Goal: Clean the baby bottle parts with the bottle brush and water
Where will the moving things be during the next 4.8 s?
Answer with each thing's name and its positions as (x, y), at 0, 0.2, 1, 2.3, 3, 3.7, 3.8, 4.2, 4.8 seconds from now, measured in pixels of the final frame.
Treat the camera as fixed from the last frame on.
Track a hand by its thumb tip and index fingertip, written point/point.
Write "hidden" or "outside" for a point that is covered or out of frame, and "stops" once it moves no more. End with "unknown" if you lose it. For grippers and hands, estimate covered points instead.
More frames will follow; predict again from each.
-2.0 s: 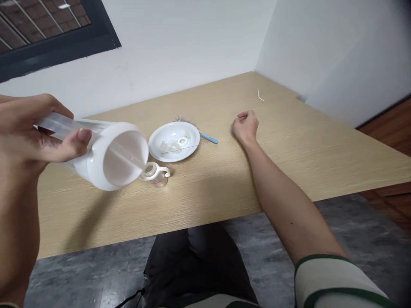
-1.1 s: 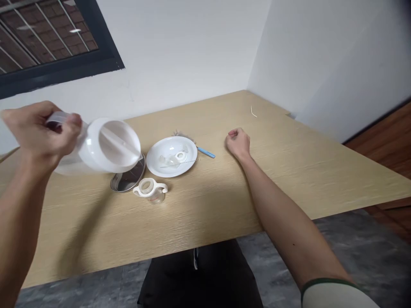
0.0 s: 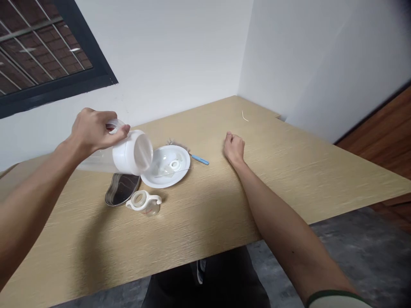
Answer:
translucent pitcher with white lid: (117, 154) (141, 152) (118, 155) (150, 145) (129, 152) (132, 137) (123, 139) (126, 154) (139, 140)
left hand: (128, 129)/(107, 131) (152, 126)/(134, 127) (129, 125)/(110, 128) (166, 121)/(151, 123) (149, 126)/(128, 126) (152, 118)/(135, 118) (141, 119)/(122, 118) (150, 129)/(129, 128) (158, 120)/(141, 121)

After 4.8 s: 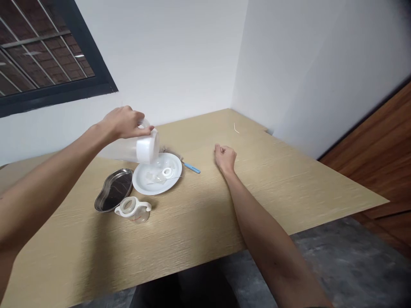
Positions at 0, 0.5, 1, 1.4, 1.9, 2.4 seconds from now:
translucent pitcher with white lid: (134, 147) (127, 161) (144, 146) (126, 158) (146, 151) (114, 160)
left hand: (152, 129)/(137, 130) (148, 138)/(130, 138) (163, 130)/(149, 130) (143, 137)/(126, 140) (160, 130)/(147, 133) (130, 136)/(114, 138)
right hand: (216, 143)/(217, 148) (219, 142)/(220, 147) (221, 144)/(225, 144) stops

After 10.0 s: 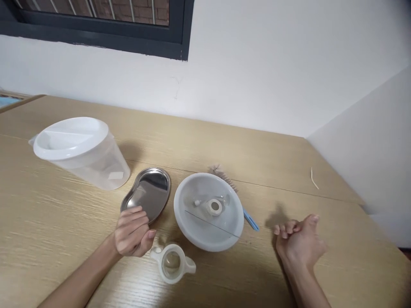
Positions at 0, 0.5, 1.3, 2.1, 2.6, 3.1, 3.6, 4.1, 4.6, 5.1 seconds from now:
bottle brush with blue handle: (239, 201) (239, 201) (239, 201) (246, 196) (267, 190) (276, 188) (255, 199) (232, 217) (230, 221) (221, 228)
clear plastic bottle cap: (201, 208) (201, 208) (201, 208) (201, 208) (201, 208) (204, 205) (181, 198) (172, 201) stops
left hand: (150, 225)/(140, 246) (150, 227)/(141, 248) (150, 225)/(141, 245) (157, 207)/(144, 222) (197, 208)/(205, 195) (200, 209)/(206, 199) (179, 212)/(173, 186) (171, 215)/(158, 185) stops
right hand: (317, 215)/(298, 233) (291, 216)/(288, 228) (244, 220)/(244, 206) (247, 210)/(247, 208) (258, 201)/(261, 197) (266, 198)/(268, 195) (269, 226)/(262, 214) (249, 242)/(246, 233) (245, 244)/(240, 236) (239, 251)/(234, 240)

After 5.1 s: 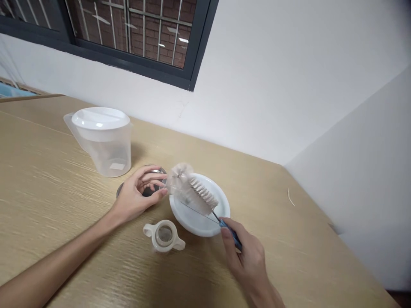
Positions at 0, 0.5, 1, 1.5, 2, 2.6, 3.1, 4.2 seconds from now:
bottle brush with blue handle: (210, 210) (226, 209) (222, 204) (216, 207) (219, 207) (222, 204) (211, 210) (211, 212)
clear plastic bottle cap: (171, 182) (169, 178) (169, 179) (170, 178) stops
left hand: (167, 190)/(160, 170) (166, 185)/(164, 169) (165, 181)/(166, 170) (164, 179)/(162, 171) (162, 175)/(162, 182) (167, 183)/(161, 183) (163, 179)/(154, 181) (164, 180)/(157, 180)
right hand: (224, 230)/(220, 221) (237, 231)/(231, 221) (235, 227)/(231, 219) (229, 229)/(225, 220) (231, 231)/(226, 220) (231, 228)/(230, 219) (224, 228)/(223, 218) (225, 229)/(224, 219)

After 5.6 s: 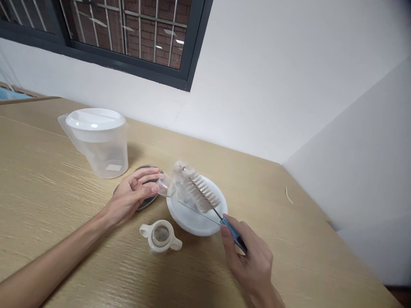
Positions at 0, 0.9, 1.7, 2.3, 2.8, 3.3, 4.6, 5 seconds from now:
clear plastic bottle cap: (166, 186) (160, 181) (159, 179) (159, 181) (158, 185) (159, 188) (161, 186) (160, 181)
left hand: (160, 185)/(159, 171) (164, 191)/(157, 171) (159, 182)/(158, 170) (156, 177)/(156, 172) (155, 174)/(160, 180) (156, 175)/(163, 185) (158, 179)/(167, 188) (159, 177)/(165, 174)

